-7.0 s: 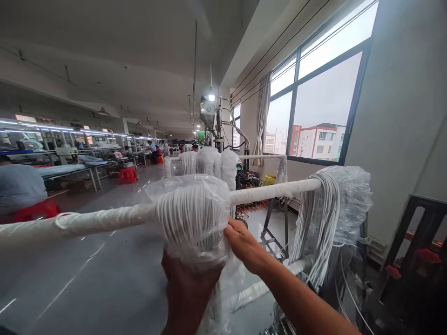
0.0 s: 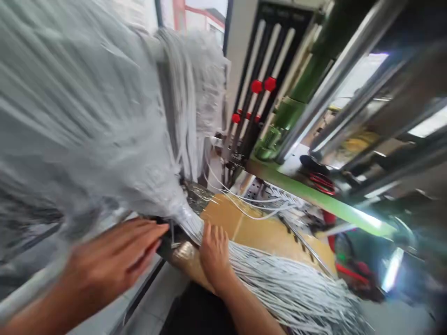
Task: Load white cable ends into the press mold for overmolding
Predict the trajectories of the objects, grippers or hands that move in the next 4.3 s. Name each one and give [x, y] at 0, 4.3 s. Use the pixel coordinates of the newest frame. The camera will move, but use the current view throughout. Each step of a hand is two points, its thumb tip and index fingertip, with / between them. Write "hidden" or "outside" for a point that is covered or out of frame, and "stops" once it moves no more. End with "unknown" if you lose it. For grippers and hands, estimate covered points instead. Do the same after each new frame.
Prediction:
plastic-wrapped bundle of white cables: [168, 195] [247, 233]
few white cables with molded ends: [248, 205] [305, 238]
left hand: [153, 235]/[170, 219] [303, 235]/[290, 247]

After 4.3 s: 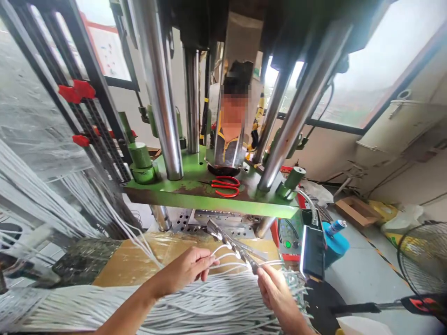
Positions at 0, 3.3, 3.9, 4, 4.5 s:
plastic-wrapped bundle of white cables: [119, 305] [119, 305] [52, 328] [44, 331] outside
left hand: [218, 256]/[207, 279] [208, 279]/[211, 249] [180, 310]/[182, 306] [182, 313]/[183, 309] [173, 301]/[173, 312]

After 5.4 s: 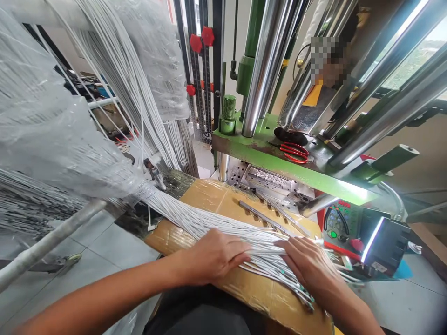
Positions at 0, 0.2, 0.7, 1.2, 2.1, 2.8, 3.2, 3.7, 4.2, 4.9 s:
metal connector holder bar: [265, 218] [265, 218] [265, 218] [263, 218] [246, 223] [249, 226] [250, 224] [250, 222] stops
few white cables with green-tipped ends: hidden [231, 292] [220, 291] [211, 279] [209, 265] [211, 268] [208, 272] [214, 266] [217, 263] [220, 255]
left hand: [247, 260]/[247, 261] [248, 301]/[244, 307] [247, 279]/[243, 298] [238, 251]/[235, 266] [238, 258]/[247, 258] [238, 241]/[236, 245] [235, 244]/[239, 246] [233, 241]/[245, 241] [236, 230]/[241, 229] [234, 225]/[244, 223]
right hand: [283, 254]/[276, 251] [280, 270]/[274, 277] [272, 277]/[260, 252] [285, 231]/[279, 225] [251, 249]/[249, 230] [245, 255]/[250, 232] [245, 251]/[249, 231] [245, 250]/[248, 230] [246, 247]/[248, 229] [246, 245]/[248, 229]

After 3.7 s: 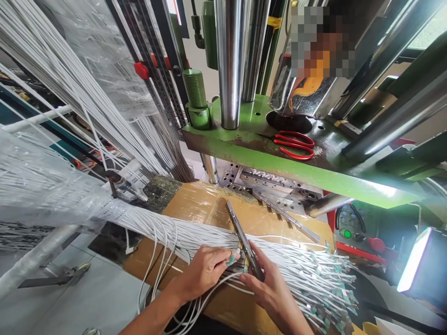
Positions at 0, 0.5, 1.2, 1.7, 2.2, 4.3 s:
few white cables with green-tipped ends: [203, 298] [205, 296] [210, 283] [210, 283] [207, 279] [247, 215]
left hand: [226, 260]/[241, 259] [227, 251]/[235, 247] [227, 241]/[238, 237] [227, 241]/[238, 237] [219, 232]/[228, 226] [256, 173]/[255, 173]
right hand: [241, 272]/[246, 241] [241, 269]/[245, 240] [241, 268]/[245, 240] [241, 270]/[245, 240] [241, 270]/[245, 240] [283, 184]/[282, 177]

